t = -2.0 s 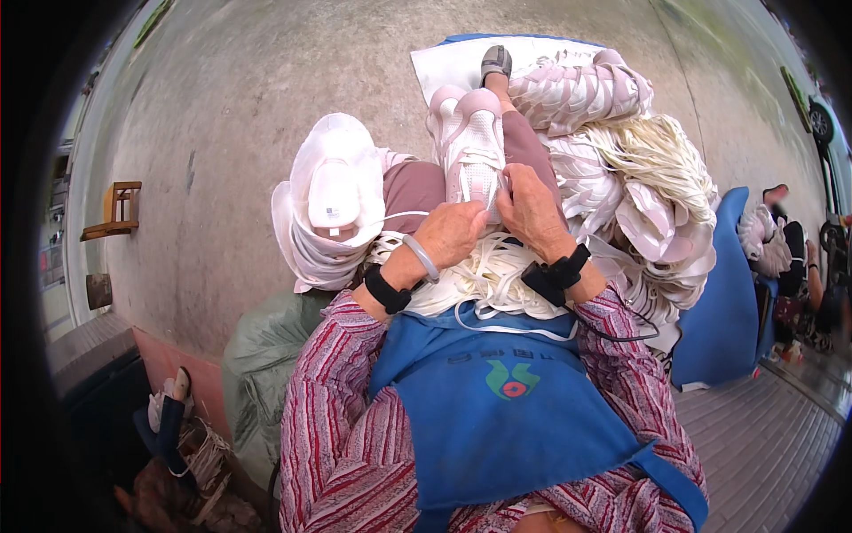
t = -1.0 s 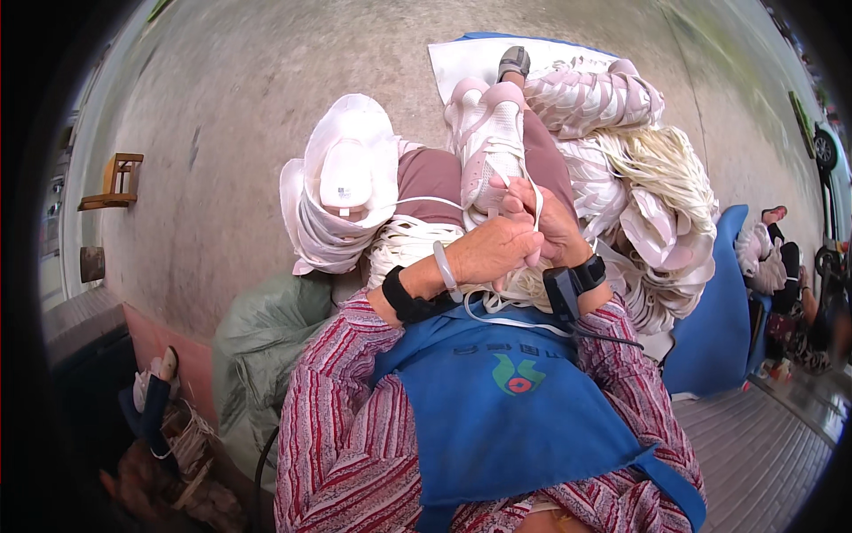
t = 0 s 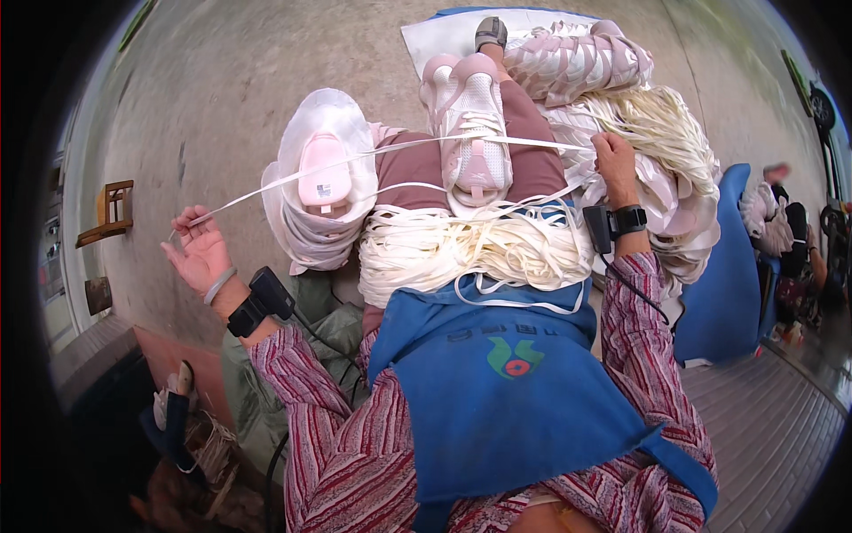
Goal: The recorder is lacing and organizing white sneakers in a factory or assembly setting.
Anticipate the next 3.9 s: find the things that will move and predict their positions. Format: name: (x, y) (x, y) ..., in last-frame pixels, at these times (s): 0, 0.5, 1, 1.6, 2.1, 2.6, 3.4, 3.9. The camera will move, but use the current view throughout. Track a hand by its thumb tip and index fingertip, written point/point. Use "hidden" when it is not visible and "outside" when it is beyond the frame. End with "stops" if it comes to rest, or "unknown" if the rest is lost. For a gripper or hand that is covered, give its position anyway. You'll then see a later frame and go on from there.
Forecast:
left hand: (168, 236)/(174, 224) (435, 167)/(439, 167) (433, 148)/(432, 144) (436, 142)/(435, 143) (437, 136)/(437, 142) (447, 148)/(436, 133) (447, 167)/(434, 127) (440, 165)/(440, 137)
right hand: (593, 138)/(591, 140) (531, 197)/(527, 187) (545, 185)/(543, 182) (522, 191)/(521, 186) (545, 158)/(541, 156) (514, 170)/(514, 167) (516, 158)/(518, 157) (520, 149)/(517, 150)

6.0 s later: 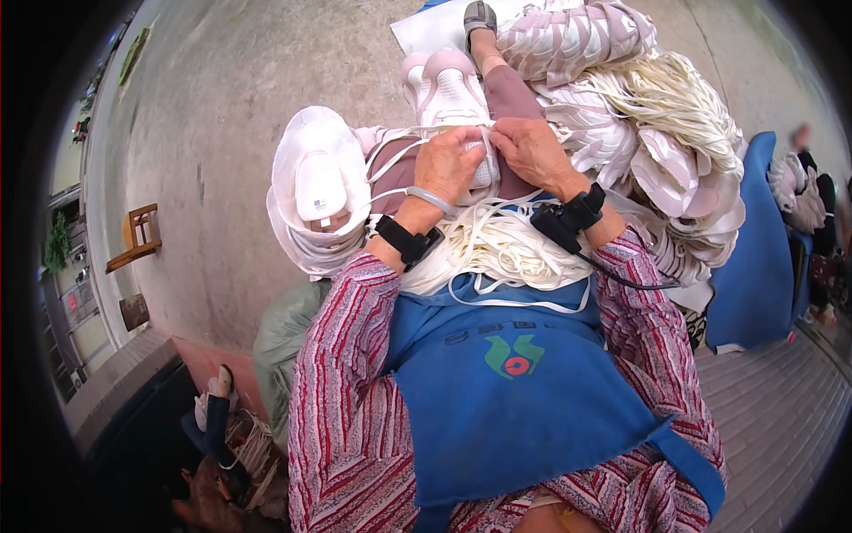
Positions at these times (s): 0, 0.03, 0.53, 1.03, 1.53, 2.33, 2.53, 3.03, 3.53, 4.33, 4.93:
white shoelace: (459, 125) (459, 125) (456, 122) (448, 137) (447, 196) (441, 157) (456, 171) (467, 170) (463, 162) (454, 155) (459, 140)
left hand: (477, 148)/(475, 135) (478, 148)/(476, 135) (483, 144)/(476, 140) (523, 370)/(524, 359) (458, 160)/(482, 178) (453, 209)/(459, 232) (426, 195)/(434, 225) (499, 247)/(483, 268) (444, 134)/(438, 131) (471, 158)/(484, 175) (473, 167)/(476, 179)
right hand: (493, 135)/(497, 139) (492, 135)/(496, 139) (496, 138)/(498, 138) (458, 226)/(432, 210) (395, 361)/(419, 344) (471, 143)/(479, 143) (507, 124)/(514, 130) (466, 176)/(458, 191) (472, 189)/(463, 197) (446, 226)/(454, 216) (483, 147)/(483, 138)

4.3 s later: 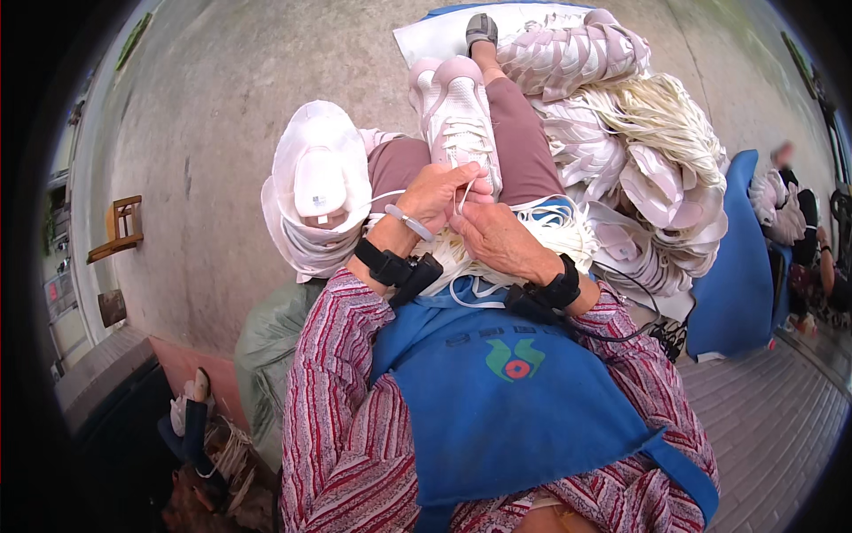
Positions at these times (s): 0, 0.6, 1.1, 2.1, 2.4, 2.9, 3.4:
left hand: (475, 164)/(485, 182) (475, 173)/(477, 186) (463, 167)/(465, 179) (487, 206)/(490, 227) (432, 189)/(448, 210) (165, 256)/(173, 256) (191, 239)/(191, 219)
right hand: (449, 229)/(456, 220) (486, 154)/(486, 145) (499, 142)/(499, 149) (492, 196)/(474, 179) (533, 172)/(523, 172) (778, 145)/(749, 119) (526, 176)/(522, 160)

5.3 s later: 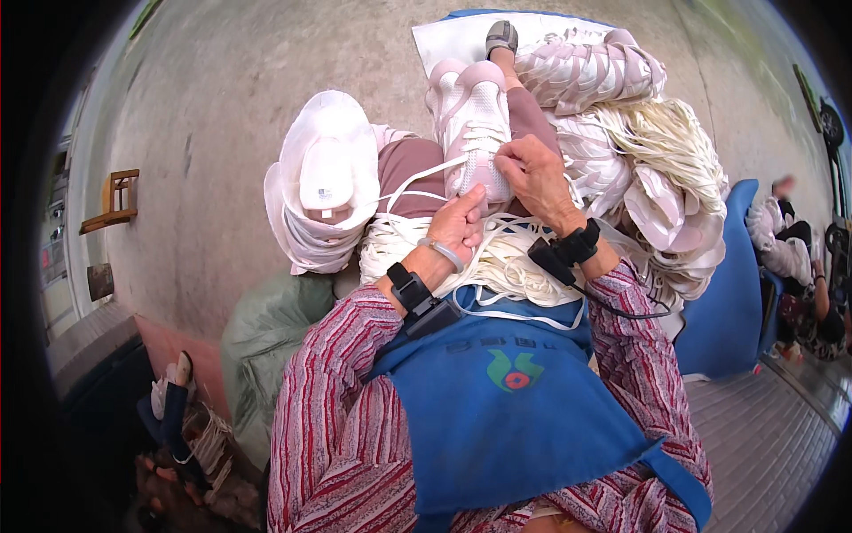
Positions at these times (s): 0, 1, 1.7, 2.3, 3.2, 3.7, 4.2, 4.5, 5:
white shoelace: (471, 155) (464, 156) (459, 165) (463, 187) (464, 159) (482, 143) (470, 157) (468, 159) (478, 144)
left hand: (479, 185)/(477, 198) (486, 183)/(479, 194) (492, 184)/(490, 194) (456, 168)/(471, 182) (423, 180)/(416, 179) (471, 164)/(468, 156) (428, 187)/(431, 187) (427, 185)/(426, 178) (470, 163)/(465, 145)
right hand: (501, 159)/(502, 155) (492, 168)/(484, 158) (487, 159)/(484, 156) (362, 347)/(366, 338) (500, 163)/(501, 155) stops

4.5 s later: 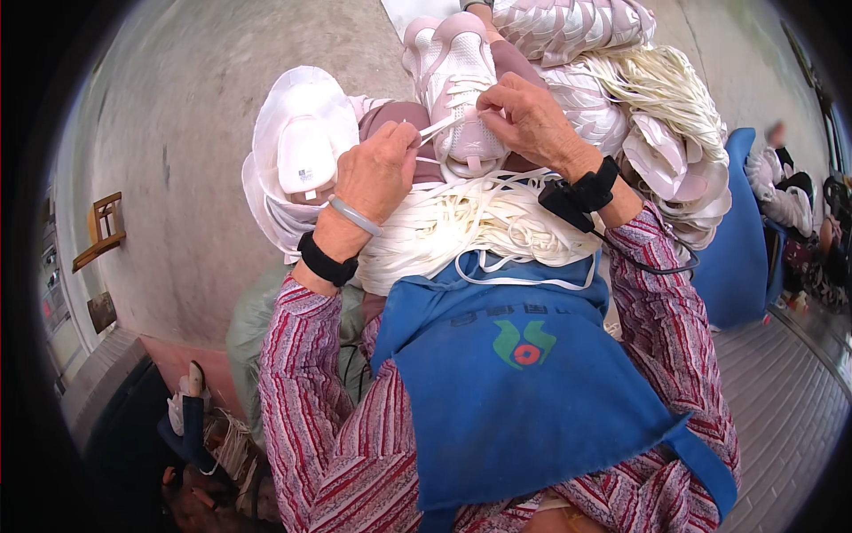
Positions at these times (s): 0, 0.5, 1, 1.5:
white shoelace: (453, 117) (462, 100) (450, 113) (446, 117)
left hand: (411, 151)/(408, 143) (455, 121)/(447, 103) (400, 156)/(427, 130) (385, 145)/(417, 121)
right hand: (485, 115)/(483, 106) (485, 116)/(486, 108) (490, 132)/(479, 119) (481, 111)/(478, 103)

